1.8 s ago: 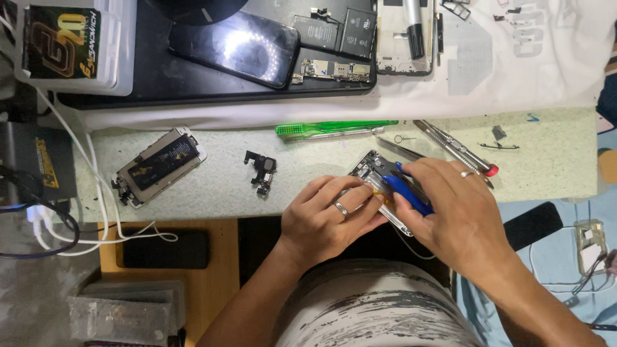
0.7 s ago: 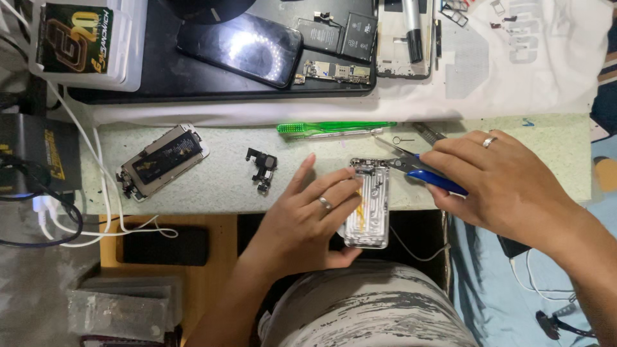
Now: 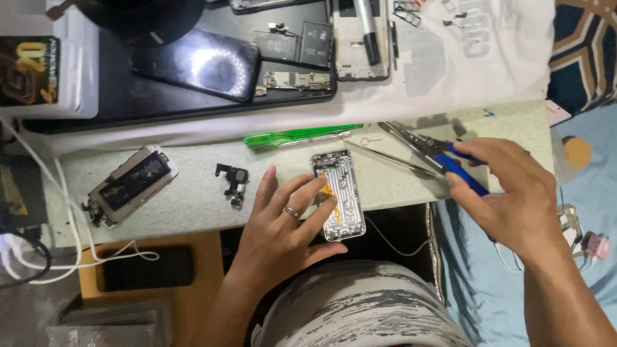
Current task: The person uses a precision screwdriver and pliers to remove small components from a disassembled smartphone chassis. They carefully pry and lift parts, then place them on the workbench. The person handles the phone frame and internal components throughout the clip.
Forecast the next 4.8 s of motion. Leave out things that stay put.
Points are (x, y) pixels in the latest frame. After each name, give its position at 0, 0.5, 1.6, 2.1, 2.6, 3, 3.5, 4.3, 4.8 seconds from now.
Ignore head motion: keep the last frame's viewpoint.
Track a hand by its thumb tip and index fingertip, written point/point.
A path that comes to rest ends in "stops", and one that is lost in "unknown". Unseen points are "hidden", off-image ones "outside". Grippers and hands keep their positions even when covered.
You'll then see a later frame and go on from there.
silver smartphone chassis: (338, 195) (340, 194) (342, 202) (344, 203) stops
blue-handled pliers: (451, 162) (517, 78) (433, 154) (433, 150) stops
left hand: (345, 251)/(332, 201) (349, 246)/(335, 199) (326, 221)/(336, 206) (331, 227)/(332, 206) (330, 227)/(333, 207) stops
right hand: (453, 176)/(464, 143) (510, 103)/(531, 98) (432, 176)/(445, 141) (430, 167)/(441, 144) (346, 185)/(344, 172) (338, 183)/(333, 172) (338, 179)/(337, 171) (333, 183)/(331, 175) (334, 182)/(333, 172)

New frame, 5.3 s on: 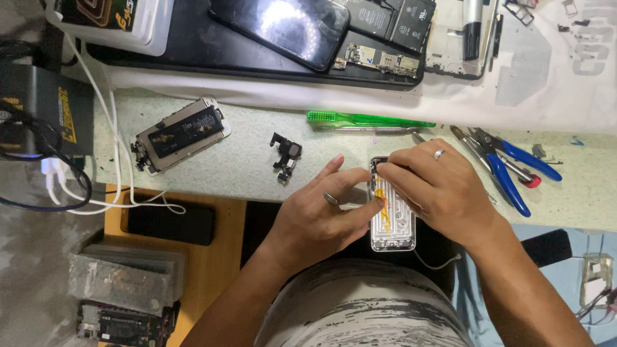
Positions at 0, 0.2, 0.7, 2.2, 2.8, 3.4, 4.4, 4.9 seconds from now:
left hand: (367, 221)/(380, 204) (366, 222)/(380, 205) (366, 222)/(379, 204) (367, 222)/(380, 207) (372, 224)/(380, 208) (386, 218)/(380, 200) (395, 185)/(393, 165) (395, 167)/(393, 165)
right hand: (389, 183)/(382, 165) (383, 180)/(385, 168) (383, 175)/(388, 169) (383, 171)/(386, 162) (395, 173)/(395, 167) (399, 191)/(388, 175) (410, 177)/(424, 157) (411, 175)/(424, 156)

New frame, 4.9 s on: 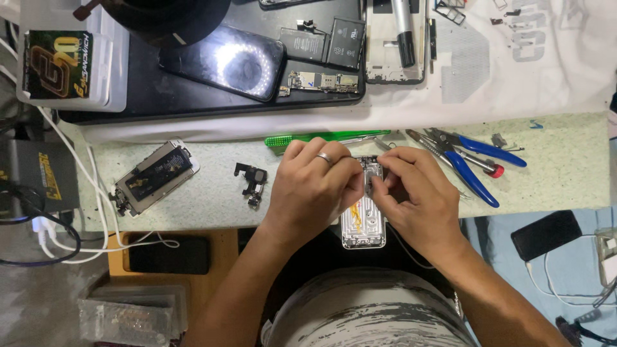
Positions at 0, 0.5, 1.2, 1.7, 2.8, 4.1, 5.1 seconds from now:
silver smartphone chassis: (363, 202) (364, 203) (363, 206) (361, 206) (375, 197) (378, 203) (379, 204)
left hand: (357, 173)/(351, 172) (353, 173)/(356, 160) (353, 180)/(360, 171) (352, 185)/(360, 171) (351, 200)/(357, 163) (346, 195)/(360, 166) (350, 188)/(366, 166)
right hand: (375, 177)/(382, 158) (375, 177)/(382, 159) (375, 174)/(380, 159) (376, 172)/(380, 155) (384, 234)/(397, 198) (461, 187)/(465, 179) (487, 177)/(499, 160)

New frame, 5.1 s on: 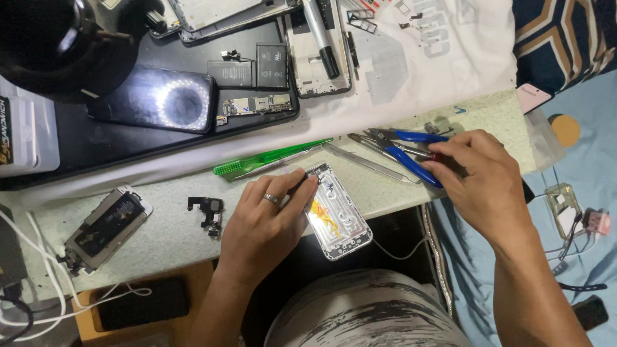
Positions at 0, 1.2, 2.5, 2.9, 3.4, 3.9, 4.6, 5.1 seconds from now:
red-capped precision screwdriver: (413, 150) (434, 185) (357, 197) (369, 196) (365, 196) (350, 201) (350, 201) (342, 202)
right hand: (429, 163)/(435, 145) (449, 187)/(470, 164) (370, 205)/(371, 197) (374, 196)/(380, 187) (369, 200)/(374, 192) (359, 207)/(360, 198) (358, 208)/(359, 198) (349, 219)/(362, 207)

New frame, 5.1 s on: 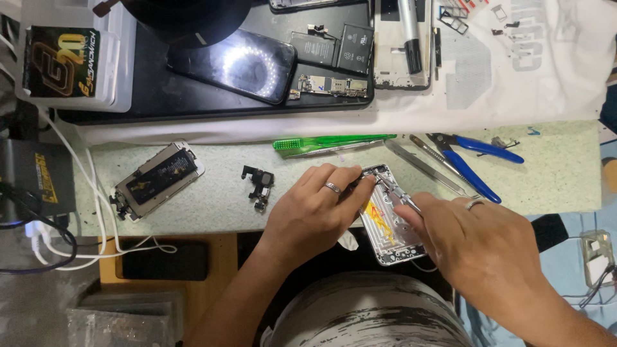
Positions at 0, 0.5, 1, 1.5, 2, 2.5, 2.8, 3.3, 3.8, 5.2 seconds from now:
red-capped precision screwdriver: (408, 200) (401, 198) (403, 197) (404, 191) (394, 183) (399, 184) (402, 187) (389, 182) (408, 185) (399, 183)
right hand: (405, 218)/(424, 210) (399, 214)/(424, 221) (398, 211)/(416, 203) (398, 201)/(428, 202) (392, 195)/(419, 196) (396, 193)/(422, 193) (394, 196)/(416, 193) (393, 198)/(400, 185) (399, 193)/(405, 176) (401, 198)/(403, 178)

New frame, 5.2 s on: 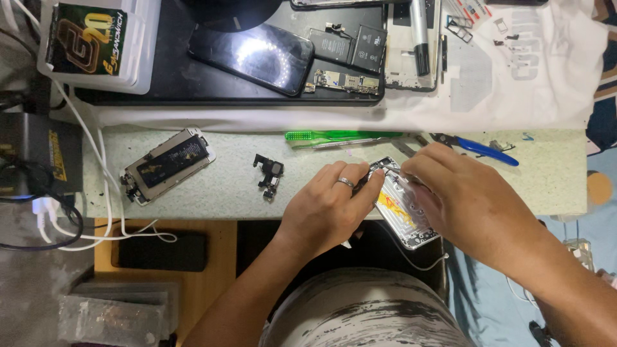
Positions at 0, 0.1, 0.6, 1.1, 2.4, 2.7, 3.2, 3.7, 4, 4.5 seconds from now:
silver smartphone chassis: (400, 203) (401, 204) (399, 205) (398, 206) (392, 209) (389, 209) (389, 207) (392, 207) stops
red-capped precision screwdriver: (407, 178) (406, 178) (430, 184) (441, 181) (428, 178) (409, 171) (409, 175) (411, 173) stops
left hand: (363, 197)/(376, 170) (363, 198)/(377, 171) (360, 193)/(373, 169) (360, 192)/(371, 170) (375, 228)/(371, 174) (385, 238)/(370, 174) (378, 184)/(370, 178) (381, 193)/(373, 191) (384, 198)/(379, 191) (387, 181)/(380, 175)
right hand: (409, 193)/(411, 174) (408, 193)/(411, 174) (416, 191)/(417, 175) (432, 183)/(437, 171) (412, 178)/(412, 159) (393, 176)/(396, 159) (390, 172)/(396, 159) stops

